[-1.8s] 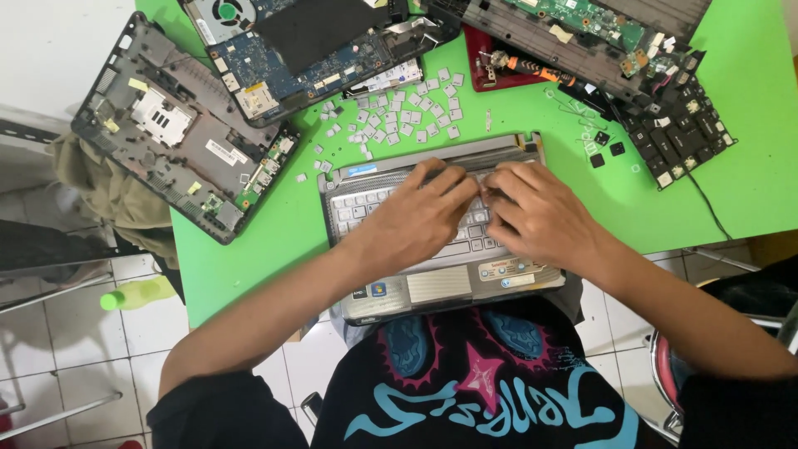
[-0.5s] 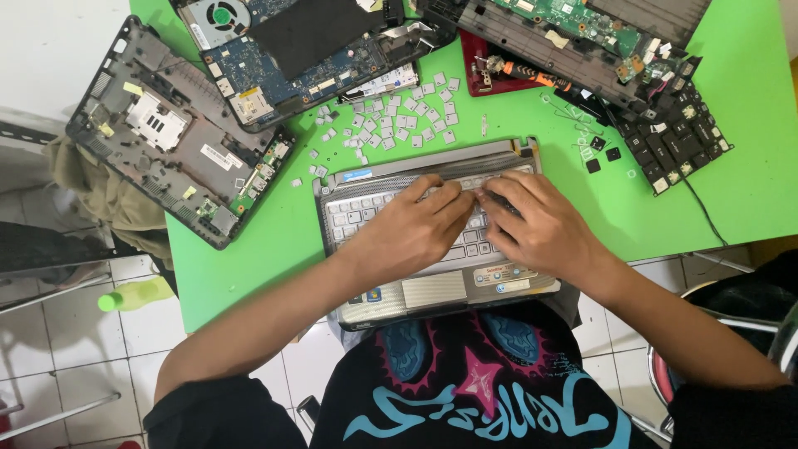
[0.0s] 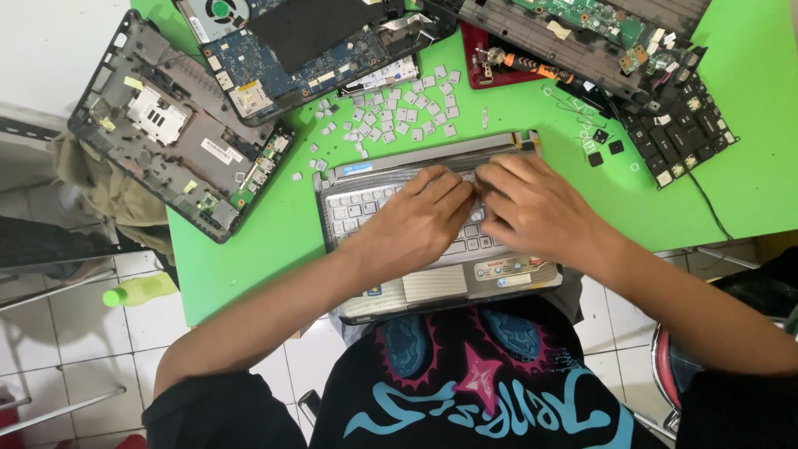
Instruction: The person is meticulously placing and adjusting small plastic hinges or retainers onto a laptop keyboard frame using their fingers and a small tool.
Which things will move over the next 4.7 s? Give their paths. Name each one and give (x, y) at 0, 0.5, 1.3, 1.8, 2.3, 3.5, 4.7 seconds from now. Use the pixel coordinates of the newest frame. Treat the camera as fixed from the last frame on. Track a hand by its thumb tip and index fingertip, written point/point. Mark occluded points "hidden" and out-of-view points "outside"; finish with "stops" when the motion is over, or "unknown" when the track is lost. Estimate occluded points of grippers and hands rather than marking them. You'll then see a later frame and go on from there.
left hand: (464, 208)/(468, 199) (429, 175)/(448, 168) (373, 112)/(385, 101) (349, 102)/(362, 90) (357, 114)/(365, 109) (345, 106)/(349, 105) (359, 133)/(352, 129)
right hand: (484, 205)/(493, 205) (525, 168)/(507, 166) (466, 119)/(451, 114) (462, 86)/(443, 90) (472, 89)/(450, 91) (481, 83)/(466, 84) (464, 106)/(451, 105)

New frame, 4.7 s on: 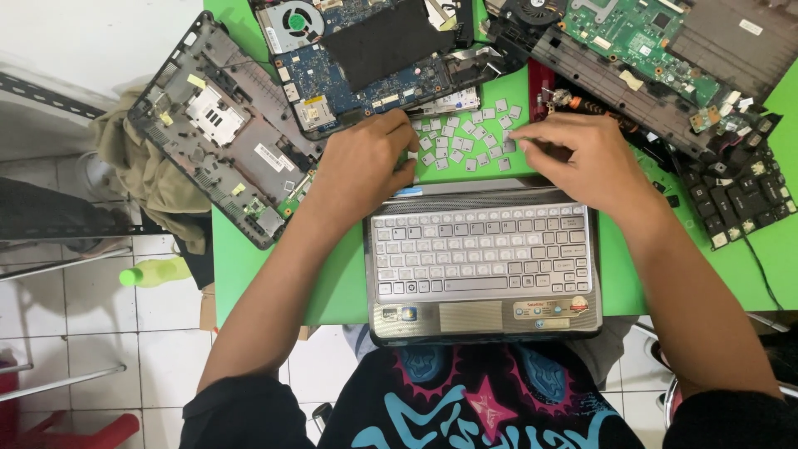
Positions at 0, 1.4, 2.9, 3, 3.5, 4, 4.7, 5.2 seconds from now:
small silver keycap: hidden (460, 203) (423, 220) (421, 221) (422, 233) (420, 231) (428, 230) (426, 226)
left hand: (414, 158)/(407, 153) (455, 195)/(459, 152) (412, 226)/(417, 221) (410, 229)/(408, 223) (417, 235)/(408, 228) (417, 231)/(409, 229) (422, 233)/(418, 225) (420, 234)/(420, 223)
right hand: (525, 145)/(512, 143) (467, 209)/(465, 190) (434, 246)/(437, 238) (434, 246)/(436, 238) (428, 238)/(435, 230) (429, 234)/(437, 235) (436, 243)/(441, 244) (438, 250)/(434, 241)

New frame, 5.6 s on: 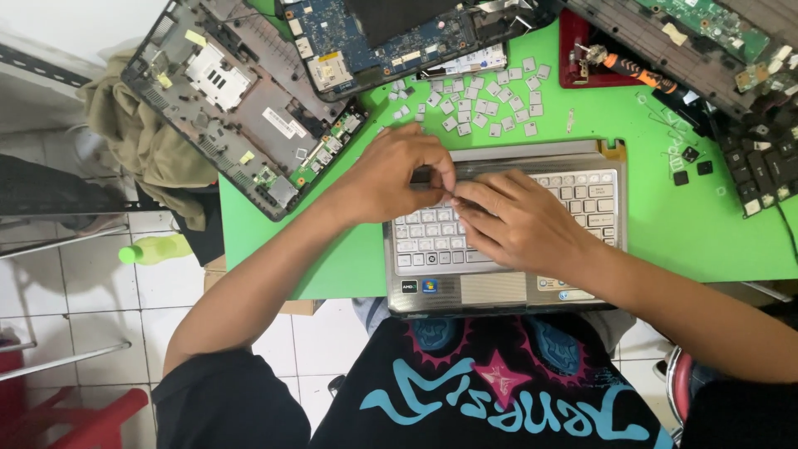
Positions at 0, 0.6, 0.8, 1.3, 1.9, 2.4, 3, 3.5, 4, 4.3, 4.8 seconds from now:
small silver keycap: (449, 197) (458, 201) (472, 190) hidden hidden hidden hidden hidden hidden hidden hidden
left hand: (444, 199)/(448, 192) (449, 201)/(450, 185) (452, 203)/(452, 184) (465, 191)/(460, 176) (446, 137)/(447, 137) (430, 129)/(436, 124) (455, 109)/(455, 105) (491, 109)/(495, 113) (448, 84)/(459, 89) (459, 94)/(465, 98) (467, 105)/(474, 102)
right hand: (460, 218)/(460, 212) (464, 215)/(466, 214) (493, 192)/(482, 189) (579, 112)/(561, 117) (616, 86)/(614, 65) (563, 96)/(551, 91) (560, 50)/(547, 52) (568, 73)/(556, 70) (554, 106)/(539, 85) (548, 106)/(534, 98) (531, 106)/(542, 96)

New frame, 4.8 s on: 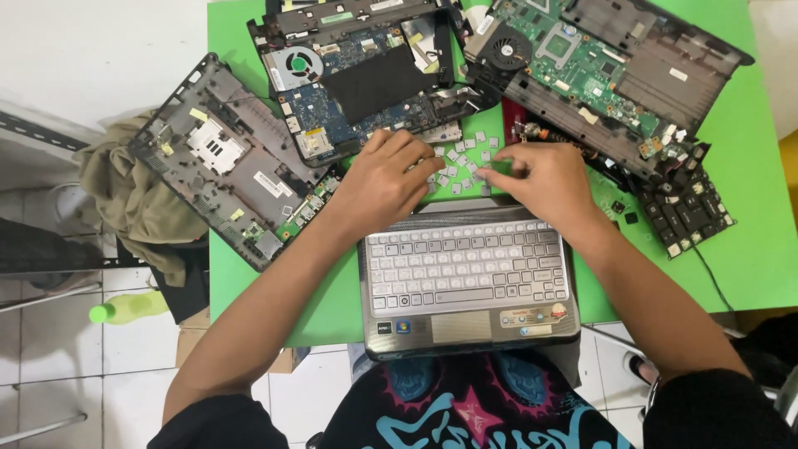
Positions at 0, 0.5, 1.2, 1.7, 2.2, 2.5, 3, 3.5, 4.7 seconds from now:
small silver keycap: (480, 173) (493, 168) (515, 160) (496, 170) (504, 152) (453, 220) (408, 259) (410, 264) (414, 256)
left hand: (430, 171)/(436, 169) (447, 204)/(456, 200) (488, 283)/(500, 249) (486, 271)/(489, 245) (500, 298)/(513, 238) (436, 208)/(427, 201) (418, 232)/(419, 217) (415, 235)/(414, 219) (414, 268)/(405, 262)
right hand: (485, 171)/(494, 163) (496, 174)/(496, 167) (518, 154)/(513, 153) (504, 175)/(491, 160) (504, 163)/(500, 143) (456, 237)/(451, 218) (420, 269)/(411, 266) (424, 277)/(416, 276) (423, 259)/(421, 257)

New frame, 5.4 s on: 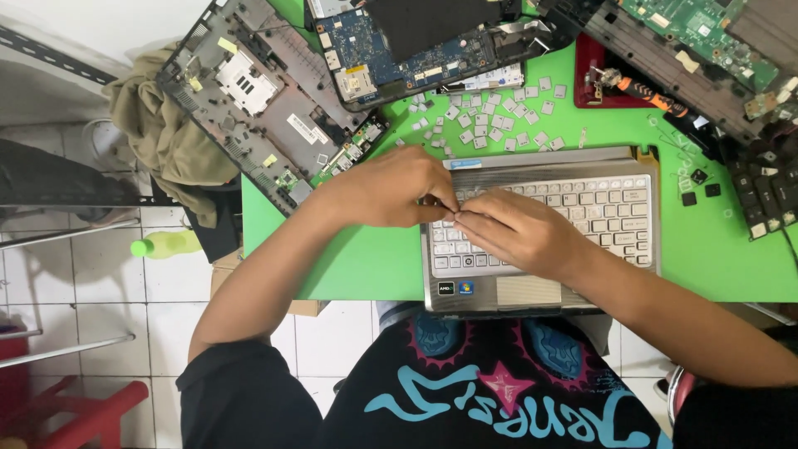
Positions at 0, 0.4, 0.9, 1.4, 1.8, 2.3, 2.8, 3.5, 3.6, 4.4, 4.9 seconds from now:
left hand: (451, 216)/(457, 220) (444, 209)/(445, 208) (439, 219)/(443, 209) (440, 221)/(443, 208) (441, 223)/(443, 208) (442, 220)/(439, 207) (441, 222)/(438, 208) (445, 218)/(442, 206) (444, 216)/(443, 206) (439, 215)/(443, 206) (432, 216)/(445, 207)
right hand: (461, 224)/(459, 221) (455, 223)/(460, 217) (452, 228)/(456, 220) (451, 234)/(460, 234) (452, 235)/(463, 236) (454, 236)/(466, 237) (462, 231)/(459, 228) (460, 231)/(465, 232) (460, 232)/(465, 232) (460, 233)/(467, 237) (456, 234)/(459, 235)

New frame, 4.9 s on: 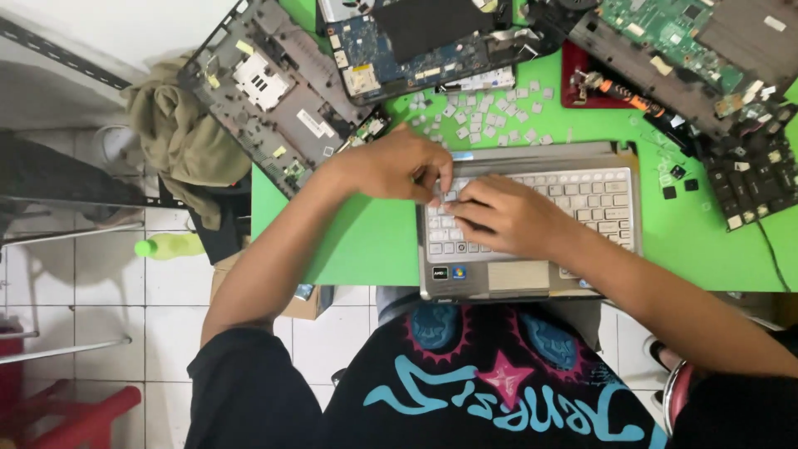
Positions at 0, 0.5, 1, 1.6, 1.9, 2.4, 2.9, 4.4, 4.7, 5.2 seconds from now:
left hand: (432, 203)/(443, 194) (439, 209)/(446, 192) (441, 209)/(442, 191) (441, 210)/(442, 192) (443, 210)/(446, 192) (441, 208)/(447, 193) (441, 209)/(446, 193) (440, 210)/(440, 190) (442, 211)/(438, 190) (454, 174)/(448, 170)
right hand: (454, 218)/(457, 220) (454, 220)/(455, 215) (462, 219)/(455, 213) (458, 222)/(453, 220) (458, 223)/(454, 220) (460, 217)/(452, 213) (460, 222)/(454, 218) (464, 212)/(463, 212) (523, 136)/(515, 130) (508, 136)/(510, 130)

